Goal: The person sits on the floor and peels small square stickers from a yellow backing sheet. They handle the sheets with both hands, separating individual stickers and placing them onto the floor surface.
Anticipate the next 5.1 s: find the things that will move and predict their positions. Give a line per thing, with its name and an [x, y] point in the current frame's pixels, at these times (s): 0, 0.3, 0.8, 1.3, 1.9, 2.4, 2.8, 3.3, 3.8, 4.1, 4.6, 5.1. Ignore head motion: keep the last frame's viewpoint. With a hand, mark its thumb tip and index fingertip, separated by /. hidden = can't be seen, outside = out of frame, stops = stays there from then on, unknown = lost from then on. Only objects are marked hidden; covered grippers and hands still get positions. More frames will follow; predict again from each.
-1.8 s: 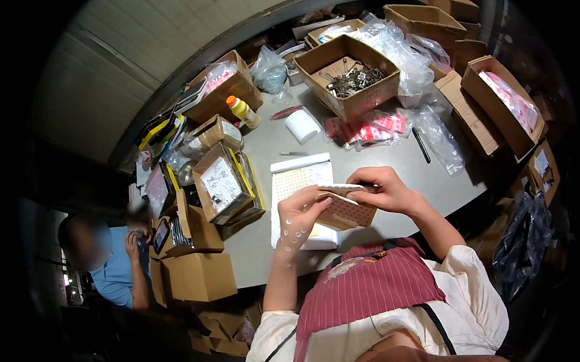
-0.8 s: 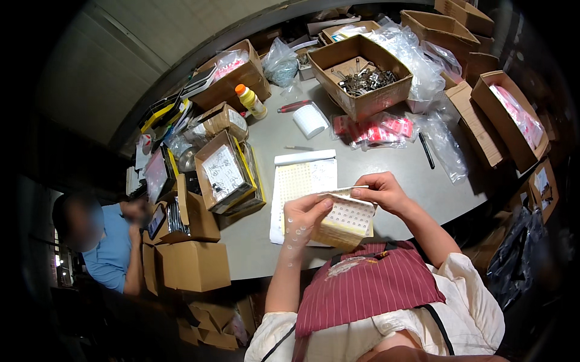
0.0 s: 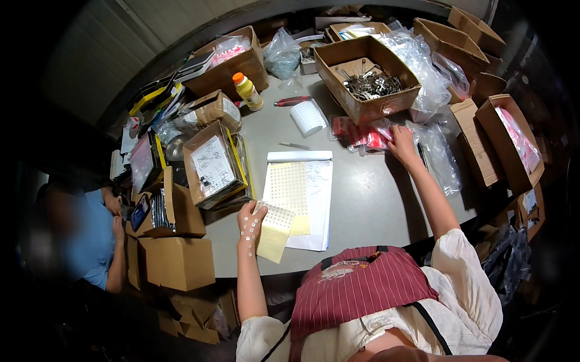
stack of small red-topped plastic bags: [372, 138] [372, 138] [384, 138] [387, 137] [376, 209] [379, 233] [378, 220] [366, 210] [298, 229] [271, 278] [273, 234] [365, 175]
clear plastic wrapper: hidden hidden [383, 140] [385, 136] [366, 207] [370, 228] [367, 217] [361, 204] [310, 212] [280, 264] [235, 307] [223, 320]
wrapped pack of red-topped bags: [386, 132] [411, 119] [413, 125] stops
left hand: [265, 208]/[260, 203] [263, 211]/[259, 207] [259, 215]/[249, 200] [276, 206]/[269, 192] [358, 211]/[352, 195] [371, 217]/[368, 224] [364, 213]/[365, 222] [359, 208]/[355, 213] [281, 237]/[276, 231] [265, 287]/[271, 278] [239, 320]/[237, 316] [226, 313]/[245, 310]
right hand: [388, 141]/[390, 127] [411, 131]/[413, 113] [371, 152]/[375, 135] [397, 144]/[397, 140] [394, 211]/[392, 209] [363, 231]/[359, 229] [373, 211]/[374, 217] [368, 208]/[364, 197] [322, 217]/[315, 203] [292, 250]/[288, 243] [283, 216]/[280, 212] [378, 149]/[372, 152]

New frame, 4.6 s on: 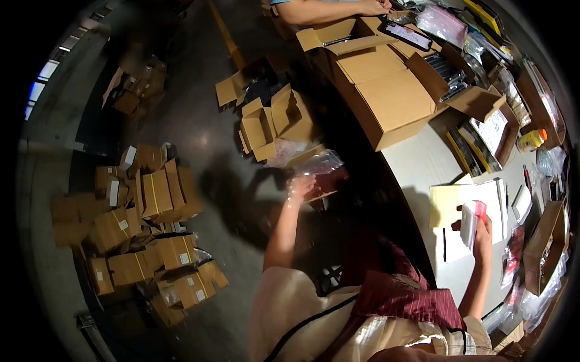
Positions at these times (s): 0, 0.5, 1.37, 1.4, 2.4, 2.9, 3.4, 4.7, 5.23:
stack of small red-topped plastic bags: [471, 223] [503, 277] [477, 271] stops
stack of small red-topped plastic bags: [510, 267] [510, 267] [510, 267] [510, 267] [457, 267] [440, 284] [462, 282] [458, 257] [507, 293]
clear plastic wrapper: [316, 167] [286, 154] hidden hidden hidden hidden hidden hidden hidden
clear plastic wrapper: [508, 271] [508, 271] [508, 271] [508, 271] [457, 267] [440, 283] [462, 282] [461, 261] [381, 197]
left hand: [301, 176]/[305, 172] [300, 156]/[309, 175] [363, 211]/[359, 209] [365, 213]/[361, 209] [470, 279]/[477, 264] [463, 294]/[457, 290] [470, 295]/[460, 300] [464, 271]/[472, 259] [367, 206]/[370, 205]
right hand: [472, 218]/[467, 208] [513, 279]/[509, 272] [474, 267]/[478, 264] [475, 265]/[480, 262] [488, 301]/[486, 299] [457, 296]/[456, 295] [481, 311]/[475, 314] [473, 274]/[471, 266] [502, 272]/[490, 270]

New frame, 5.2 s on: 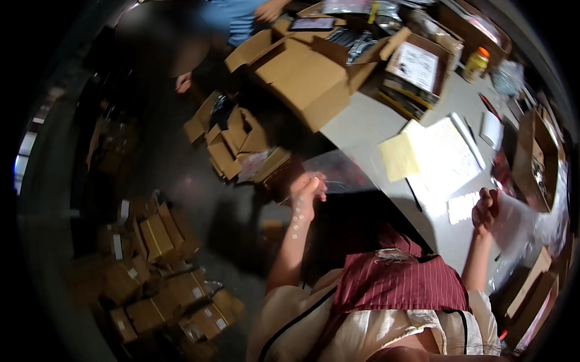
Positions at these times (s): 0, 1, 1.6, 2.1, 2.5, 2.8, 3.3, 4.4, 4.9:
bunch of folded yellow sticker sheets: [402, 154] [402, 154] [402, 154] [402, 154] [402, 154] [402, 154] [402, 154] [366, 163] [391, 162]
stack of small red-topped plastic bags: [463, 207] [463, 207] [463, 207] [463, 207] [463, 207] [450, 215] [455, 213] [469, 181] [476, 184]
stack of small red-topped plastic bags: [509, 220] [485, 234] [458, 207] [446, 210] [446, 212] [445, 214] [449, 212] [473, 186] [483, 191]
white notepad with yellow sticker sheet: [444, 161] [444, 161] [444, 161] [444, 161] [444, 161] [434, 161] [419, 161] [446, 168] [446, 168]
left hand: [317, 182]/[322, 180] [271, 185]/[270, 186] [321, 174]/[322, 179] [374, 138]/[368, 130] [446, 198]/[459, 189] [467, 176]/[477, 153] [455, 174]/[459, 152] [369, 146]/[359, 129] [390, 148]/[392, 141]
right hand: [483, 195]/[469, 198] [493, 228]/[494, 223] [462, 211]/[474, 203] [450, 211]/[464, 203] [451, 207]/[458, 205] [449, 214]/[460, 204] [452, 217]/[462, 203] [459, 194]/[477, 179] [466, 197]/[475, 187]

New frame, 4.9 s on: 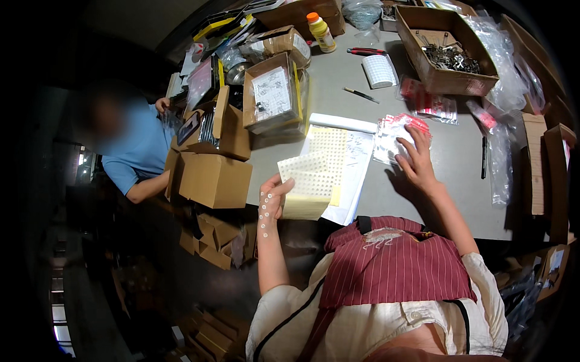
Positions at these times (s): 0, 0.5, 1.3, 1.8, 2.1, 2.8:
bunch of folded yellow sticker sheets: [307, 186] [344, 172] [383, 147] [375, 153] [374, 156] [386, 174]
stack of small red-topped plastic bags: [393, 139] [408, 138] stops
stack of small red-topped plastic bags: [407, 139] [421, 143] stops
left hand: [292, 180]/[295, 171] [323, 169]/[323, 157] [372, 140]/[362, 145] [363, 140]/[356, 141] [353, 143]/[352, 136] [370, 167]/[368, 158]
right hand: [399, 157]/[400, 141] [377, 173]/[379, 158] [374, 177]/[375, 169] [382, 175]/[385, 168] [424, 162]/[425, 154] [441, 160]/[444, 155]

